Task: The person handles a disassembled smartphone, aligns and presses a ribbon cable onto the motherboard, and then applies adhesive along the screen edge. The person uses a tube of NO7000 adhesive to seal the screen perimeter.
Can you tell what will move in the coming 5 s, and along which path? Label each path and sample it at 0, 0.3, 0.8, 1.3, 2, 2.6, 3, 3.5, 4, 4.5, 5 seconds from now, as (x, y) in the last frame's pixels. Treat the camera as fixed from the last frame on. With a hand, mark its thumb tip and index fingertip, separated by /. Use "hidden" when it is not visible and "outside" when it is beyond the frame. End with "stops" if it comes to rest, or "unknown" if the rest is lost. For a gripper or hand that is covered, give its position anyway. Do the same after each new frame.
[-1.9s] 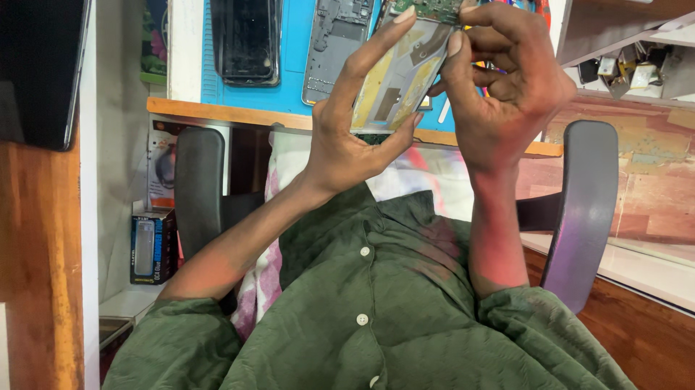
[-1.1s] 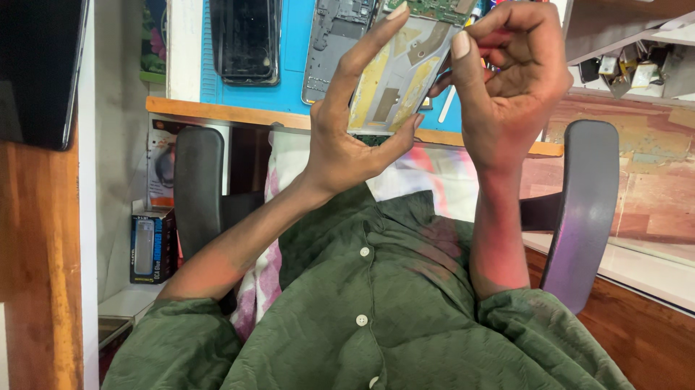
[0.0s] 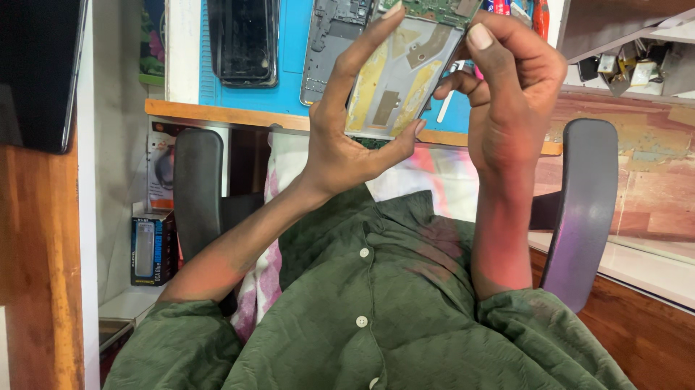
opened smartphone chassis with green motherboard: (408, 54) (414, 59) (415, 61) (415, 59) (399, 78) (365, 104) (360, 107) (358, 105) stops
left hand: (415, 124)/(376, 44) (419, 126)/(383, 53) (417, 126)/(390, 56) (418, 123)/(385, 55) (393, 94)/outside (392, 90)/(350, 32) (388, 95)/(345, 40) (386, 92)/(343, 41) (382, 73)/(345, 33) stops
right hand: (482, 36)/(463, 28) (491, 39)/(470, 35) (487, 41)/(469, 37) (480, 39)/(466, 24) (448, 70)/(443, 71) (410, 86)/(410, 75) (403, 89)/(404, 79) (405, 89)/(406, 73) (399, 76)/(389, 68) (400, 78)/(387, 71) (403, 82)/(389, 72)

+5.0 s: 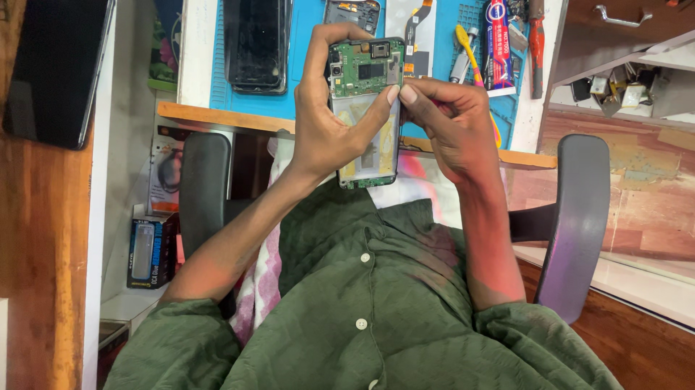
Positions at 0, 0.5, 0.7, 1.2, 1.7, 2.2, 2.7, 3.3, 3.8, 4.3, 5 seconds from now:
left hand: (393, 91)/(360, 47) (394, 93)/(360, 47) (394, 91)/(359, 47) (397, 96)/(365, 53) (395, 97)/(366, 56) (395, 91)/(360, 48) (395, 93)/(362, 54) (391, 90)/(363, 54) (388, 85)/(359, 53) (385, 81)/(353, 48) (382, 78)/(354, 37)
right hand: (409, 94)/(396, 86) (408, 95)/(397, 86) (409, 96)/(400, 84) (407, 98)/(405, 85) (406, 100)/(402, 86) (415, 97)/(403, 86) (408, 99)/(403, 86) (400, 104)/(400, 84) (397, 121)/(397, 76) (397, 122)/(394, 77) (399, 128)/(395, 76)

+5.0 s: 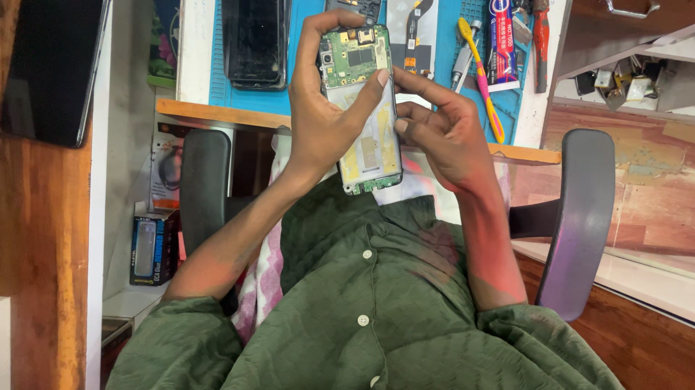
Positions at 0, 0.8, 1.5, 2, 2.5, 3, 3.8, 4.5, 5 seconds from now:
opened smartphone chassis with green motherboard: (363, 109) (366, 104) (357, 103) (353, 97) (349, 90) (350, 88) (369, 77) (393, 54) (392, 51)
left hand: (383, 75)/(354, 34) (400, 91)/(356, 27) (389, 83)/(345, 30) (385, 76)/(336, 24) (377, 68)/(326, 19) (387, 76)/(310, 5) (408, 121)/(341, 8) (409, 136)/(359, 14) (411, 125)/(368, 21)
right hand: (400, 126)/(395, 73) (397, 133)/(396, 66) (387, 141)/(390, 71) (401, 147)/(395, 77) (403, 153)/(392, 79) (402, 147)/(397, 79) (424, 145)/(415, 69) (426, 139)/(438, 53) (427, 127)/(440, 58)

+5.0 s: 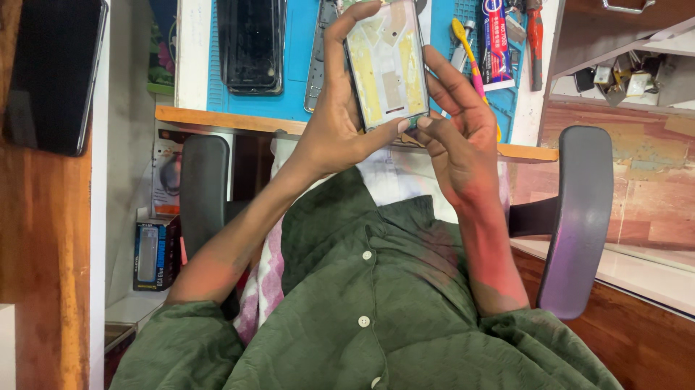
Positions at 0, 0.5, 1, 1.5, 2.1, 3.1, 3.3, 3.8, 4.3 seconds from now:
right hand: (422, 125)/(433, 55) (423, 116)/(428, 58) (431, 112)/(431, 59) (437, 111)/(427, 60) (437, 109)/(431, 62) (440, 106)/(429, 63) (427, 108)/(426, 63) (434, 106)/(426, 68) (421, 108)/(425, 67)

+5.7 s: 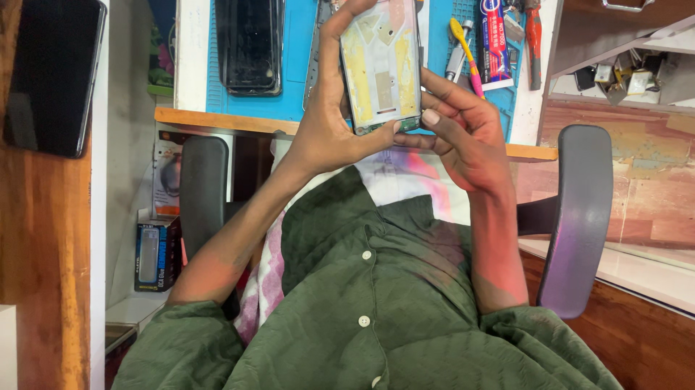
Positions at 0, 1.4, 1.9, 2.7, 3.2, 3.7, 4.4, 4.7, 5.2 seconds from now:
opened smartphone chassis with green motherboard: (380, 50) (355, 55) (343, 65) (335, 73) (336, 73) (347, 77) (341, 76) stops
left hand: (395, 121)/(354, 19) (396, 90)/(345, 19) (382, 79)/outside (374, 71)/outside (378, 73)/outside (388, 77)/(311, 10) (382, 74)/(312, 13) (377, 68)/(316, 10) (368, 58)/(347, 32)
right hand: (428, 115)/(419, 69) (398, 119)/(392, 83) (389, 131)/(383, 92) (392, 125)/(377, 98) (381, 128)/(376, 100) (383, 111)/(381, 113) (381, 103)/(378, 104) (380, 105)/(375, 108) (378, 108)/(372, 111)

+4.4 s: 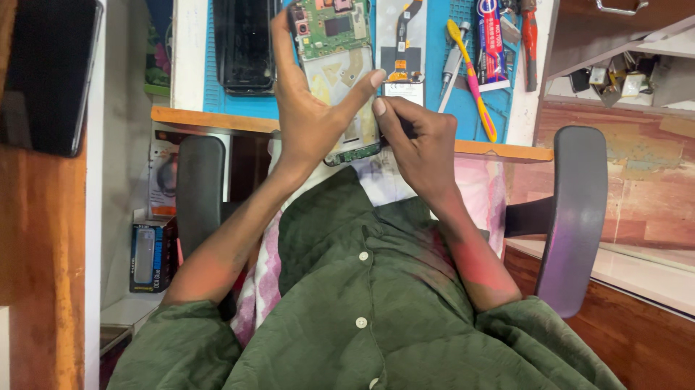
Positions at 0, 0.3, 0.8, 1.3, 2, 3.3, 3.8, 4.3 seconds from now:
opened smartphone chassis with green motherboard: (340, 78) (339, 79) (340, 80) (344, 79) (345, 82) (350, 80) (345, 79) (314, 55)
left hand: (380, 76)/(311, 16) (375, 70)/(315, 13) (367, 60)/(346, 34) (383, 85)/(344, 25) (380, 85)/(338, 26) (389, 88)/(349, 30) (341, 41)/(353, 28) (255, 14)/outside
right hand: (379, 105)/(376, 105) (378, 107)/(373, 110) (377, 110)/(370, 113) (379, 111)/(371, 112) (376, 115)/(370, 112) (384, 114)/(372, 118) (396, 109)/(375, 109) (433, 64)/(427, 54)

